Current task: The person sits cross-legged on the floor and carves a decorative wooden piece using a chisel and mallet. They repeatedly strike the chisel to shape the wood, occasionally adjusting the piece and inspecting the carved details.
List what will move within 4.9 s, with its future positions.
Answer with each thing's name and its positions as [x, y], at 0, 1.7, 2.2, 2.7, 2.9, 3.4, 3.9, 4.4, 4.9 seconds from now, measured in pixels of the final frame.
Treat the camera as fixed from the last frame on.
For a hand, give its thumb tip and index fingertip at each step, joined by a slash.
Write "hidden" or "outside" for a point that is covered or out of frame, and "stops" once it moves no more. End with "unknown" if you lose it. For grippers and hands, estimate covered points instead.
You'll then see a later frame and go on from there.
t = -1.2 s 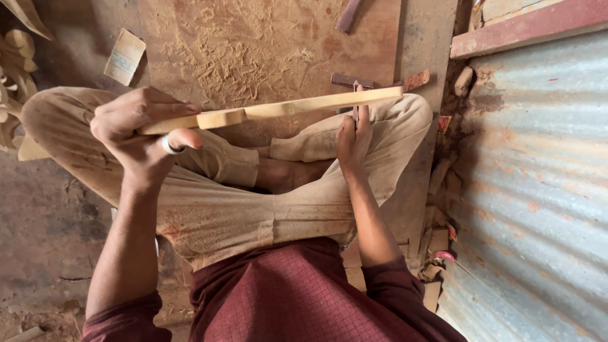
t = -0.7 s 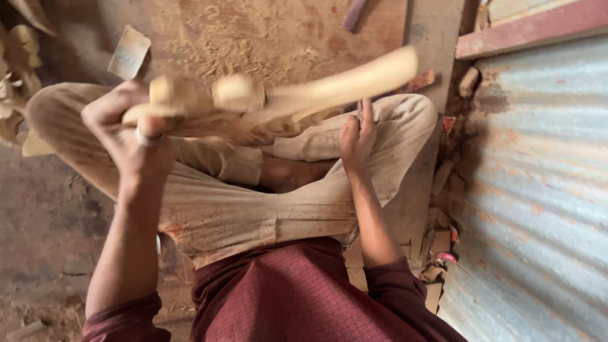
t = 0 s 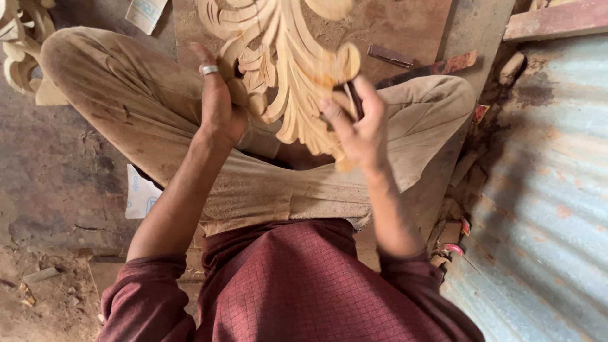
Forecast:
carved wooden floral piece: [283, 57] [278, 24] [272, 46] [253, 25] stops
folded maroon sandpaper strip: [351, 98] [306, 62] [320, 76] [327, 80] stops
folded maroon sandpaper strip: [391, 56] [391, 56] [391, 56] [391, 56] [378, 51] [340, 70] [320, 76] [328, 69] [387, 39]
left hand: [196, 49]/[228, 68] [248, 9]/[236, 16] [242, 19]/[228, 19] unknown
right hand: [324, 92]/[333, 84] [307, 71]/[313, 50] [313, 75]/[317, 61] [380, 62]/[397, 42] [376, 64]/[388, 52] [344, 71]/[342, 76] [330, 82]/[327, 71] [339, 74]/[337, 69] unknown

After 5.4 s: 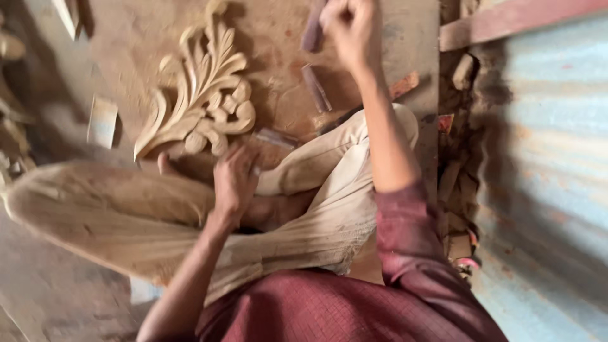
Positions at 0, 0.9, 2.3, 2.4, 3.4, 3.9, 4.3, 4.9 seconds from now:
maroon sandpaper with printed backing: hidden [251, 120] [248, 140] [244, 143] [228, 138] [228, 140] [229, 144] [227, 148]
left hand: [261, 154]/[260, 146] [202, 153]/[197, 148] [234, 145]/[238, 131] [234, 148]/[239, 131] [228, 138]/[221, 142] [234, 144]/[205, 128] [226, 139]/[219, 129] [231, 151]/[225, 135]
right hand: [312, 28]/[321, 37] [263, 119]/[270, 107] [251, 136]/[258, 134] [251, 138]/[255, 134] [238, 154]/[233, 123] [249, 134]/[243, 124] [241, 146]/[235, 132] [243, 147]/[237, 134]

